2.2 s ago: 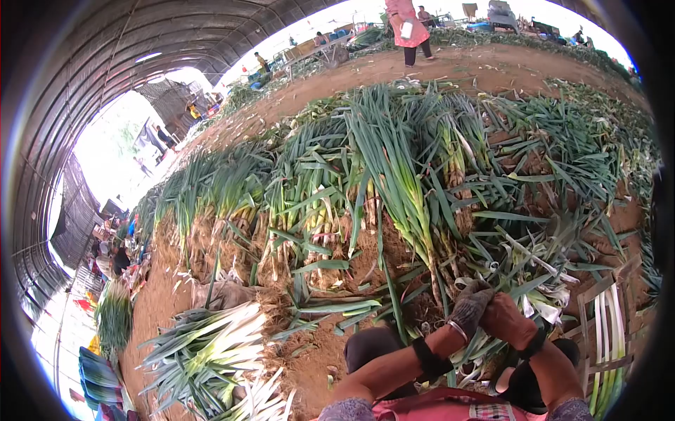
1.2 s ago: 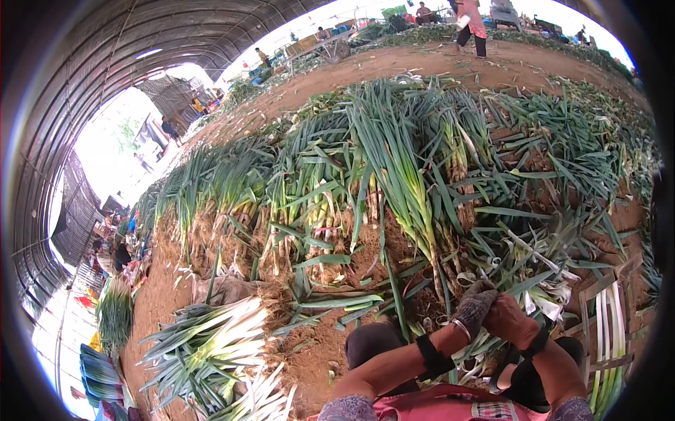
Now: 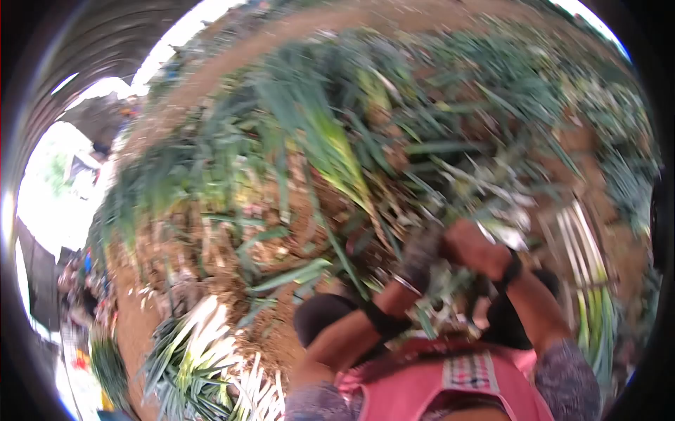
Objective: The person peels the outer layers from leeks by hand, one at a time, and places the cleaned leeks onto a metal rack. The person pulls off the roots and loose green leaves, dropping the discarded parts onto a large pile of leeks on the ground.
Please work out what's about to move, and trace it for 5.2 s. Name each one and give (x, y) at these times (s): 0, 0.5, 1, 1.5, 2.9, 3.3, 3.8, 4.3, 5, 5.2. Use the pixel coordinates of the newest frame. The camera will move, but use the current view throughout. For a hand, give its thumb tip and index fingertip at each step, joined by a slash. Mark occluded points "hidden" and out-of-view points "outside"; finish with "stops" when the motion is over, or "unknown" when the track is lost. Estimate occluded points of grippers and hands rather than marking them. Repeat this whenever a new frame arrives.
long leek with green leaves: (350, 174) (350, 174) (350, 174) (359, 173) (394, 157) (365, 183) (349, 202) (356, 203) (279, 222) (243, 239)
outer leek leaf with pale sheath: hidden hidden hidden hidden hidden hidden hidden (386, 116) (531, 170) (549, 185)
left hand: (446, 240)/(443, 233) (433, 271)/(435, 270) (393, 246)/(386, 244) (403, 234)/(400, 235) (433, 301)/(428, 275) (380, 201)/(371, 175) (367, 215)/(354, 198) (358, 208)/(351, 195) (244, 223)/(245, 217) (197, 243)/(201, 235)
right hand: (454, 257)/(451, 254) (468, 211)/(468, 199) (461, 247)/(458, 230) (449, 245)/(444, 229) (422, 183)/(410, 152) (404, 235)/(387, 202) (388, 234)/(376, 206) (386, 225)/(382, 199) (522, 164)/(523, 168) (555, 171)/(554, 176)

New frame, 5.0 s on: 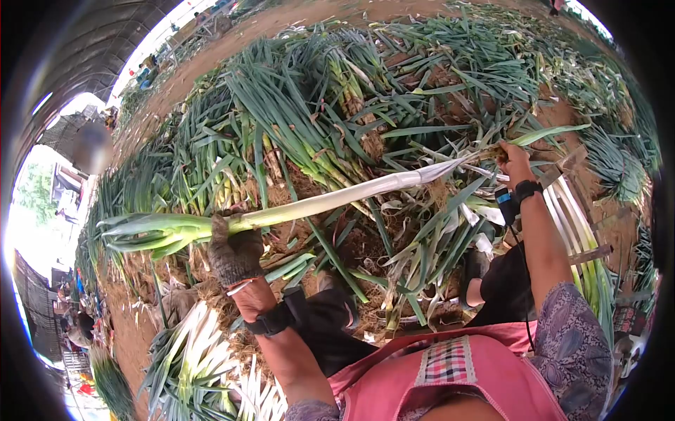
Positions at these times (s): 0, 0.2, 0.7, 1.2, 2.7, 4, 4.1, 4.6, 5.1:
long leek with green leaves: (258, 219) (225, 239) (281, 185) (353, 181) (278, 208) (320, 218) (321, 217) (276, 236) (245, 244)
outer leek leaf with pale sheath: (512, 145) (531, 159) (448, 132) hidden hidden hidden hidden hidden hidden
white strip of leek skin: hidden hidden hidden hidden hidden hidden hidden (445, 155) (504, 152)
left hand: (220, 222)/(222, 215) (176, 247)/(180, 238) (246, 194)/(257, 185) (338, 193)/(343, 181) (233, 211)/(239, 206) (288, 204)/(272, 188) (292, 206)/(271, 185) (229, 238)/(214, 204) (177, 260)/(180, 260)
right hand: (501, 140)/(502, 144) (536, 145)/(535, 150) (381, 166)/(373, 135) (370, 186)/(355, 162) (476, 114)/(482, 107) (365, 221)/(372, 217) (365, 217)/(371, 212) (461, 123)/(450, 118) (528, 152)/(532, 153)

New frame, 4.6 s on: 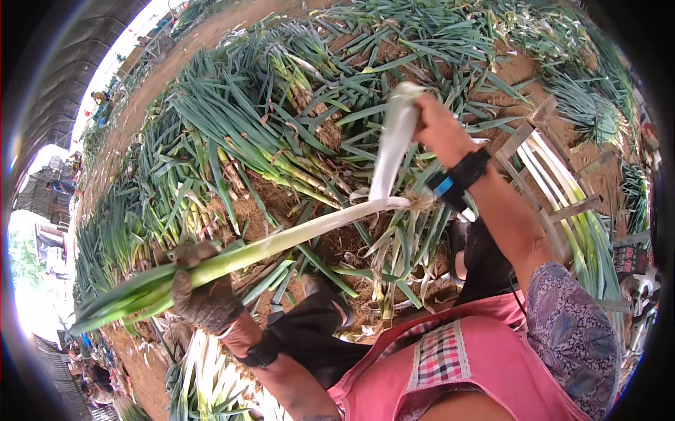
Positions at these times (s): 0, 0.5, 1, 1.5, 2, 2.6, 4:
long leek with green leaves: (243, 257) (218, 270) (285, 198) (322, 189) (294, 224) (236, 249) (226, 246)
white strip of leek skin: (397, 137) (467, 117) (505, 134) (505, 134) hidden hidden hidden
left hand: (184, 283)/(164, 250) (155, 305)/(157, 304) (198, 209)/(201, 212) (265, 168)/(269, 173) (218, 198)/(227, 200) (157, 270)/(168, 272) (151, 294)/(151, 292)
right hand: (411, 96)/(399, 93) (494, 112)/(499, 112) (391, 150)/(390, 121) (382, 183)/(380, 135) (395, 232)/(383, 200) (399, 211)/(379, 170) (440, 87)/(403, 98)

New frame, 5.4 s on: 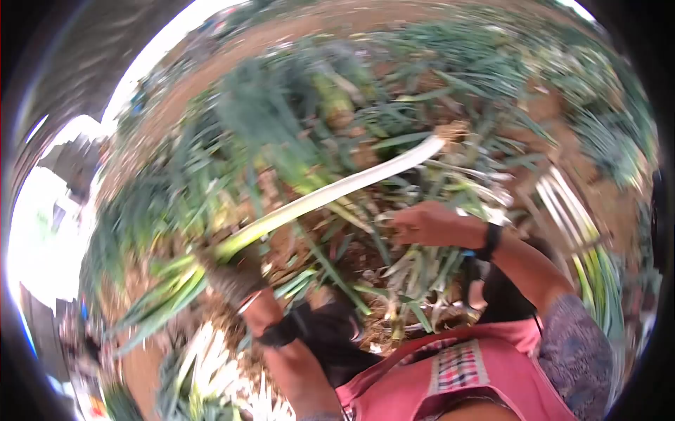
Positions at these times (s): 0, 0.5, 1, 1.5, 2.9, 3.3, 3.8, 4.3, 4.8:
long leek with green leaves: (264, 224) (276, 216) (217, 401) (213, 380) hidden hidden hidden hidden hidden
thick leek with fanned green leaves: (306, 174) (306, 174) (306, 174) (306, 174) (320, 158) (359, 140) (398, 137) (405, 122) (309, 192)
left hand: (195, 250)/(202, 236) (215, 242)/(227, 222) outside (223, 411)/(228, 404) (381, 187)/(379, 185) (438, 212)/(440, 213) (450, 256)/(451, 253) (368, 187)/(355, 172) (309, 203)/(300, 182)
right hand: (398, 244)/(394, 231) (404, 242)/(397, 226) (418, 237)/(415, 224) (411, 224)/(408, 210) (430, 186)/(425, 168) (441, 191)/(440, 172) (416, 179)/(418, 171) (416, 160)/(412, 128) (364, 214)/(350, 186)

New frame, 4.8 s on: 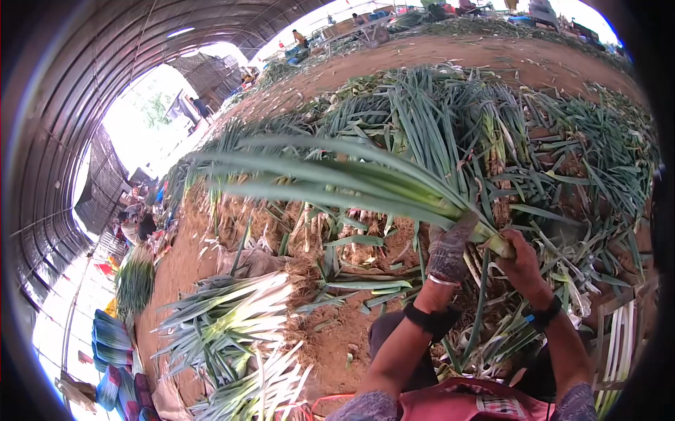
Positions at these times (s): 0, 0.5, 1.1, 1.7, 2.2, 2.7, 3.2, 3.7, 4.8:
thick leek with fanned green leaves: (464, 219) (459, 231) (463, 241) (408, 225) (441, 229) (467, 235) (477, 237) (472, 235) (386, 234)
outer leek leaf with pale sheath: hidden hidden (469, 193) (597, 230) hidden hidden hidden hidden hidden
left hand: (469, 229)/(471, 209) (467, 241)/(465, 222) (468, 238)/(458, 221) (376, 215)/(376, 211) (424, 221)/(423, 206) (480, 226)/(470, 211) (486, 243)/(480, 209) (482, 254)/(471, 227) (353, 214)/(359, 213)
right hand: (501, 261)/(505, 233) (500, 259)/(495, 239) (493, 273)/(495, 253) (587, 244)/(593, 239) (515, 241)/(514, 222) (485, 271)/(496, 242) (495, 267)/(497, 240) (494, 267)/(505, 250) (606, 244)/(606, 248)

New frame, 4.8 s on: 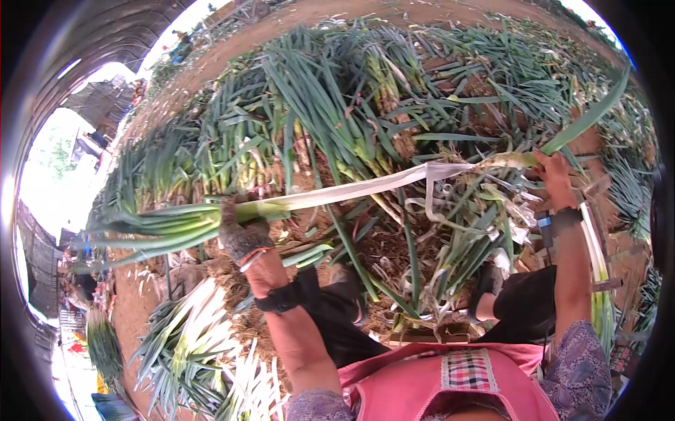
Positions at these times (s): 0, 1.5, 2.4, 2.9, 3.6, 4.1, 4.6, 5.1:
thick leek with fanned green leaves: (269, 207) (335, 180) (282, 202) (260, 214) (273, 205) (301, 210) (268, 211) (291, 229)
white leek sheath with green leaf: hidden hidden (495, 182) (462, 214) (457, 186) (461, 196) (464, 234) hidden
left hand: (224, 200)/(231, 196) (319, 174)/(305, 169) (215, 205)/(222, 199) (220, 204)/(223, 200) (261, 190)/(252, 190) (242, 195)/(250, 199) (202, 220)/(214, 224) (222, 194)/(229, 202)
right hand: (534, 151)/(536, 155) (416, 195)/(419, 187) (512, 141)/(512, 130) (474, 224)/(480, 205) (456, 164)/(452, 164) (469, 162)/(462, 167) (473, 230)/(467, 219) (449, 203)/(429, 224)

